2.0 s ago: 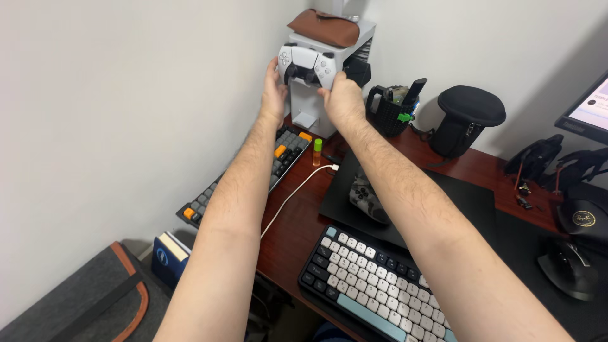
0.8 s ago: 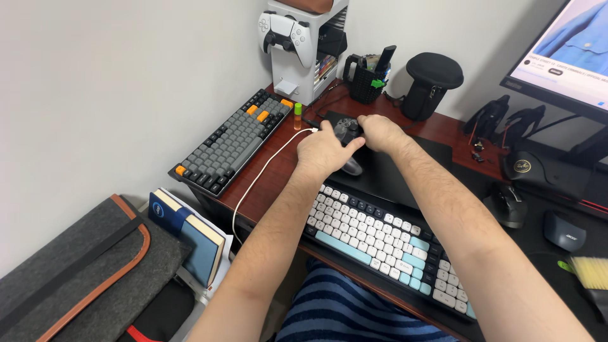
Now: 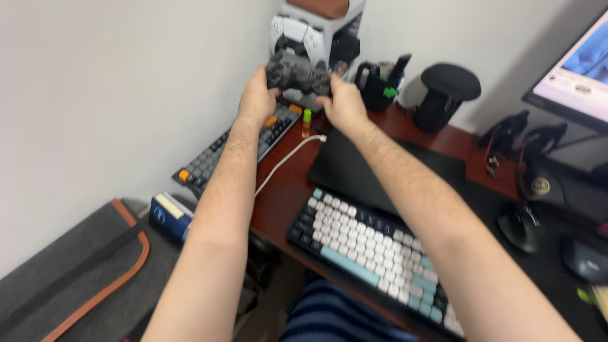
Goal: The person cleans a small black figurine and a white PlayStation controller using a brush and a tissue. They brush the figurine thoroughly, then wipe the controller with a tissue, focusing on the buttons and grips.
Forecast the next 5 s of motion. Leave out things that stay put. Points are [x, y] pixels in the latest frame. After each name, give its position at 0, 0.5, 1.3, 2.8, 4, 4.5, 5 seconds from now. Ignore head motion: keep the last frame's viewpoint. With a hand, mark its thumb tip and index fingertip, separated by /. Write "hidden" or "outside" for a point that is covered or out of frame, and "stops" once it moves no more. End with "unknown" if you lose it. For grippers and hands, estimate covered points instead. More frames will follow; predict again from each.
gray camouflage controller: [298, 75] [291, 81] [294, 86] [289, 91] stops
brown leather glasses case: [321, 7] [321, 7] [321, 7] [371, 66] [417, 197] stops
black triangular case: [347, 48] [347, 48] [347, 48] hidden [345, 51] [326, 50] [361, 73]
left hand: [277, 93]/[270, 70] [269, 90]/[268, 70] [275, 94]/[275, 78] [338, 53]/[329, 51] [367, 88]/[366, 62] [343, 60]/[347, 39] [349, 73]/[358, 48]
right hand: [317, 101]/[327, 82] [303, 106]/[315, 96] [304, 110]/[317, 103] [386, 88]/[403, 56] [417, 172]/[443, 128] [385, 136]/[413, 87] [402, 153]/[436, 106]

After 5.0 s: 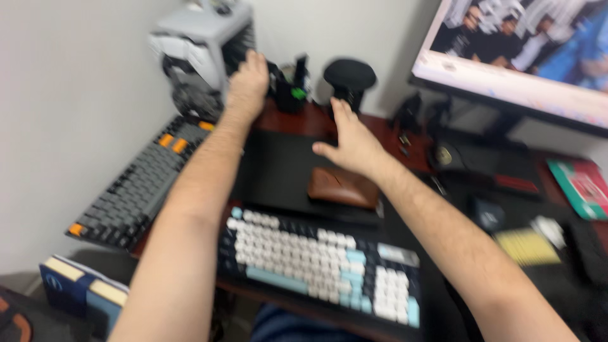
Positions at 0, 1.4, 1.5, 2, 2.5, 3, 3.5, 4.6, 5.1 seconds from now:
brown leather glasses case: [343, 189] [343, 189] [343, 189] [343, 189] [343, 189] [343, 189] [357, 192] [349, 184] [349, 184]
black triangular case: [268, 76] [296, 165] stops
closed black laptop: [299, 176] [299, 176] [299, 176] [299, 176] [309, 176] [312, 177] stops
left hand: [256, 78]/[256, 52] [233, 248]/[216, 228] [224, 246]/[216, 229] [210, 247]/[209, 234] [235, 194]/[232, 192] [240, 195]/[237, 192] [345, 219]/[359, 179] [413, 206]/[409, 179] [427, 216]/[414, 189]
right hand: [316, 149]/[337, 97] [418, 298]/[448, 266] [420, 294]/[439, 268] [412, 298]/[423, 271] [397, 188]/[390, 201] [384, 184]/[384, 201] [457, 277]/[473, 264] [442, 185]/[461, 180] [442, 189]/[453, 180]

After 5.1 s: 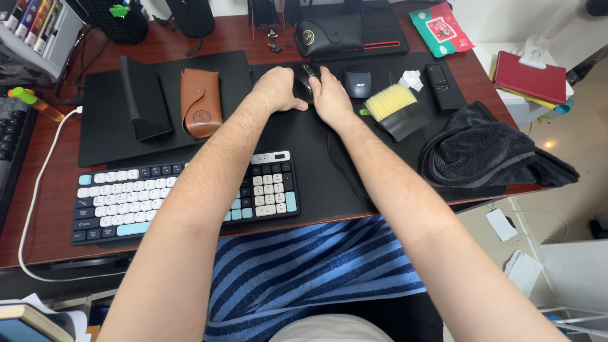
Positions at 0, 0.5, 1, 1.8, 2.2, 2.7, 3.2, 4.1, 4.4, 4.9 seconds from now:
black caped figurine: [262, 13] [262, 13] [262, 13] [256, 10] [247, 11] [447, 175] [549, 241] [562, 249] [572, 232] [573, 231]
black brush with yellow bristles: [396, 111] [396, 111] [396, 111] [396, 111] [386, 100] [557, 144] outside outside outside [594, 282]
left hand: [304, 111]/[287, 87] [305, 110]/[288, 85] [281, 83]/[276, 68] [260, 11]/outside [218, 3]/[216, 10] [426, 144]/[460, 163] [566, 236]/[569, 235] [583, 254]/[588, 228] [587, 239]/[596, 219] [596, 231]/[598, 211]
right hand: [312, 78]/[323, 66] [310, 81]/[326, 66] [304, 89]/[325, 66] [348, 72]/[370, 51] [380, 139]/[410, 113] [574, 177]/[591, 167] outside outside outside outside

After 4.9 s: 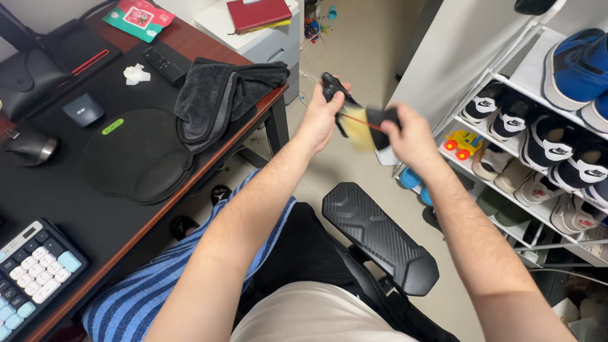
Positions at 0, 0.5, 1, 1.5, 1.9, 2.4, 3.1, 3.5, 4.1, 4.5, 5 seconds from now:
black caped figurine: [337, 103] [338, 106] [336, 100] [338, 102] [337, 105] [334, 109] [342, 129] [344, 125] [329, 109] [321, 104] [322, 101]
black brush with yellow bristles: [369, 128] [386, 127] [400, 107] [387, 113] [385, 109] [367, 123] [357, 104] [389, 104] [354, 113] [351, 122] [366, 125]
left hand: [341, 93]/[337, 78] [339, 97]/[338, 80] [334, 94]/[331, 79] [336, 96]/[331, 78] [335, 100]/[332, 83] [337, 103]/[333, 85] [349, 115]/[343, 110] [347, 115]/[346, 108] [332, 103]/[329, 89] [322, 97]/[323, 86] [318, 91]/[316, 76]
right hand: [390, 123]/[396, 108] [393, 123]/[400, 107] [412, 114]/[427, 100] [398, 121]/[410, 109] [397, 121]/[407, 108] [384, 123]/[390, 109] [379, 119]/[381, 104] [395, 111]/[403, 98] [373, 117]/[380, 103] [366, 125]/[371, 112] [374, 125]/[381, 110]

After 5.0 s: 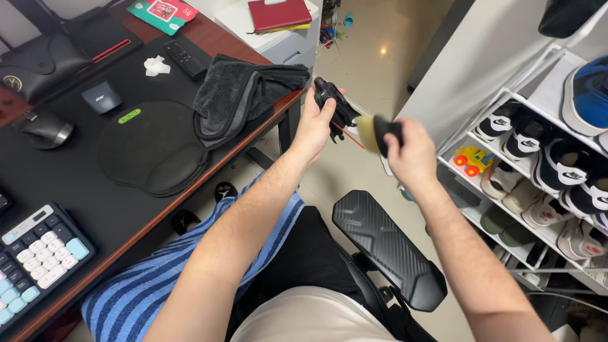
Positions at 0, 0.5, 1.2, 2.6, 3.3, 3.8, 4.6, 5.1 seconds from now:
black caped figurine: [334, 107] [332, 106] [332, 107] [391, 106] [359, 118] [363, 121] [346, 124] [247, 119]
black brush with yellow bristles: [377, 134] [375, 117] [374, 128] [401, 166] [379, 127] [410, 121] [427, 109] [320, 84]
left hand: [332, 98]/[330, 82] [330, 99]/[331, 86] [330, 99]/[329, 85] [364, 121]/[366, 117] [355, 125]/[358, 121] [354, 135]/[354, 124] [338, 139]/[342, 119] [249, 112]/[236, 94]
right hand: [386, 134]/[394, 120] [388, 132]/[398, 121] [385, 133]/[395, 120] [392, 121]/[380, 142] [399, 113]/[411, 118] [414, 106]/[429, 113] [428, 108]/[410, 109] [323, 88]/[303, 77]

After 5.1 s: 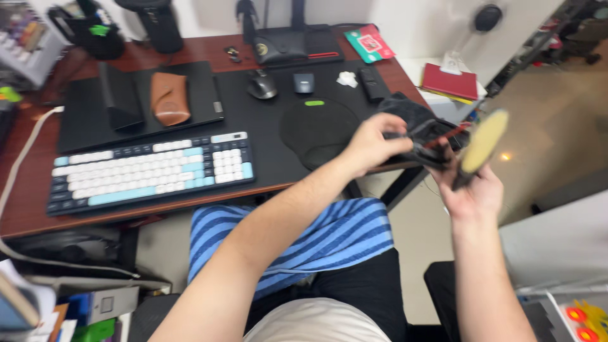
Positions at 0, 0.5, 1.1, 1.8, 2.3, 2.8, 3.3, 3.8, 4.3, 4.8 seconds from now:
black caped figurine: [423, 150] [243, 65] [222, 31] [223, 26] [225, 26] [220, 23] stops
black caped figurine: [248, 19] [248, 19] [248, 19] [248, 19] [248, 19] [247, 17] [249, 19] [242, 17] [382, 55] [430, 129]
black brush with yellow bristles: [480, 150] [316, 89] [271, 54] [272, 56] [277, 53] [281, 56] [284, 58] [308, 60] [473, 115] [449, 190]
left hand: [408, 145]/[403, 127] [244, 64]/[238, 50] [220, 31]/[210, 15] [223, 26]/[215, 9] [227, 27]/[209, 6] [249, 23]/[237, 10] [248, 25]/[247, 9] [247, 26]/[241, 11] [391, 57]/[378, 41] [434, 114]/[433, 109]
right hand: [479, 155]/[467, 138] [331, 102]/[308, 91] [286, 57]/[285, 58] [285, 54]/[285, 55] [292, 53]/[291, 57] [299, 53]/[299, 56] [302, 54]/[302, 57] [327, 59]/[326, 58] [492, 128]/[488, 112] [468, 143]/[438, 151]

